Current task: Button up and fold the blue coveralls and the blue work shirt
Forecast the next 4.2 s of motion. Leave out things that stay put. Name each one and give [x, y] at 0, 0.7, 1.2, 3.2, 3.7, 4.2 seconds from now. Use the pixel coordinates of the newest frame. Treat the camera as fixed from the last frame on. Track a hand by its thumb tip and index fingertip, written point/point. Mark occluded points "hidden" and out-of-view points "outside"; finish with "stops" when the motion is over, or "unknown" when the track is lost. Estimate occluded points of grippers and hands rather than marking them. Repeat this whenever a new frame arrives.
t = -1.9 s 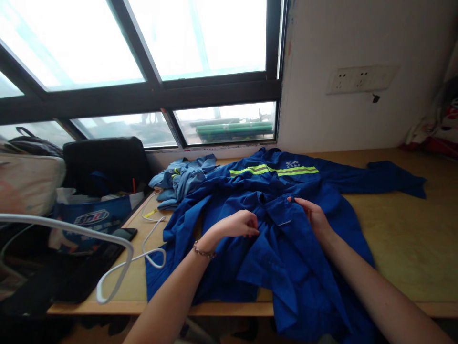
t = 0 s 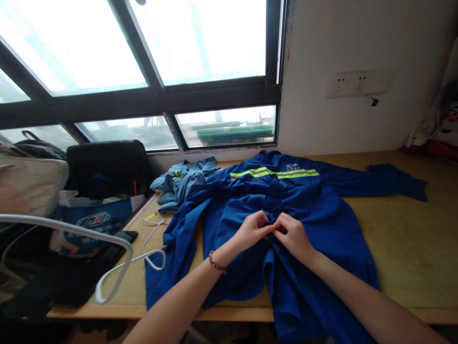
dark blue work jacket with reflective stripes: [275, 239] [274, 238] [273, 238] [283, 250] [290, 252] [298, 254]
left hand: [276, 227]/[269, 226] [272, 222]/[265, 220] [271, 221]/[266, 219] [151, 319]/[170, 288] unknown

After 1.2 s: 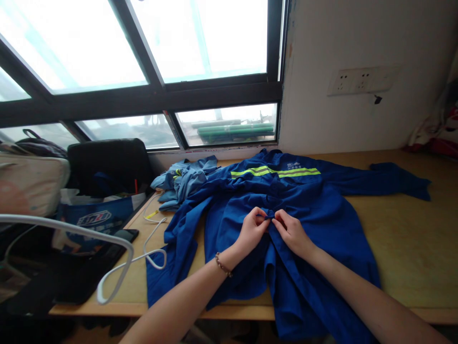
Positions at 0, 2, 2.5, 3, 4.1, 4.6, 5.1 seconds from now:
dark blue work jacket with reflective stripes: [275, 237] [285, 249] [292, 251] [300, 253] [309, 234] [311, 232] [309, 236]
left hand: [273, 220]/[267, 218] [153, 317]/[171, 286] unknown

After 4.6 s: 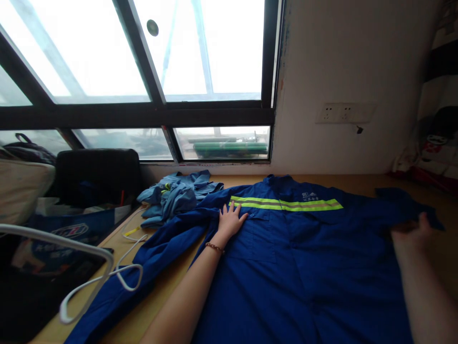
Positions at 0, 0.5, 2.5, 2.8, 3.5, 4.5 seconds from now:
dark blue work jacket with reflective stripes: [297, 260] [294, 266] [296, 266] [283, 266] [285, 268] [279, 271]
left hand: [247, 214]/[240, 205] [245, 203]/[254, 203] [242, 210]/[239, 204] [220, 203]/[222, 198] [237, 197]/[242, 197] [226, 199]/[236, 179]

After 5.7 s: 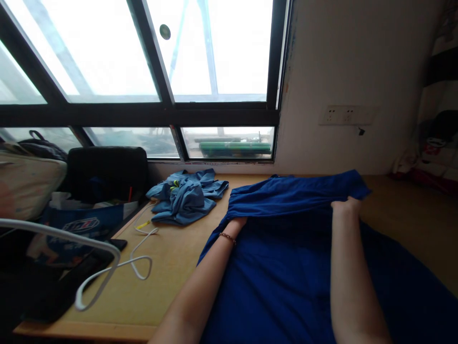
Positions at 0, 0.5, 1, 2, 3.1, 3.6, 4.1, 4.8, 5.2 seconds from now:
dark blue work jacket with reflective stripes: [297, 256] [297, 258] [296, 258] [292, 246] [302, 278] [316, 308] [303, 270] [301, 250] [298, 248]
left hand: [247, 203]/[241, 192] [249, 206]/[246, 196] [266, 214]/[266, 212] [240, 187]/[237, 186] [210, 277]/[232, 261] [193, 308]/[217, 282] [204, 291]/[228, 275] [239, 285]/[253, 276] [293, 264]/[286, 263]
right hand: [355, 186]/[352, 182] [340, 194]/[338, 188] [331, 187]/[346, 181] [333, 192]/[340, 193] [415, 292]/[401, 278] unknown

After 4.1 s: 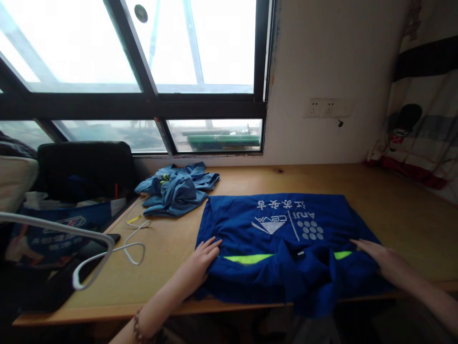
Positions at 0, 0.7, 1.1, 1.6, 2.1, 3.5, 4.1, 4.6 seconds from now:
dark blue work jacket with reflective stripes: [286, 244] [285, 226] [284, 227] [282, 224] [283, 226] [279, 226] [311, 240] [326, 244]
left hand: [201, 268]/[222, 253] [231, 257]/[243, 249] [278, 238]/[271, 238] [261, 222]/[261, 224] [266, 223]/[263, 220] [274, 262]/[272, 226] [248, 226]/[262, 211] [258, 240]/[270, 229]
right hand: [370, 253]/[346, 236] [342, 258]/[327, 237] [305, 243]/[304, 227] [319, 228]/[312, 224] [315, 230]/[312, 224] [299, 256]/[288, 231] [299, 278]/[304, 250] [273, 230]/[281, 213]

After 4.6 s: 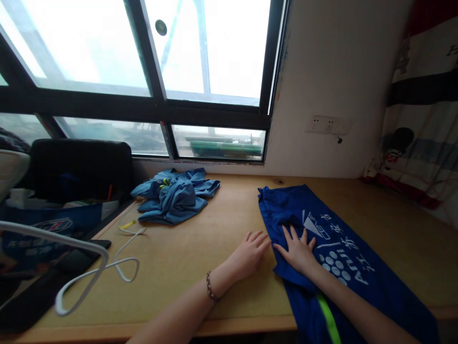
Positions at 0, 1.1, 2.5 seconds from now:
dark blue work jacket with reflective stripes: [333, 263] [354, 225] [338, 217]
light blue work shirt: [175, 195] [175, 195] [237, 248]
left hand: [260, 255]/[273, 243] [265, 253]/[270, 249] [237, 280]/[258, 276]
right hand: [276, 245]/[283, 226] [306, 206]/[313, 201] [263, 223]/[261, 222]

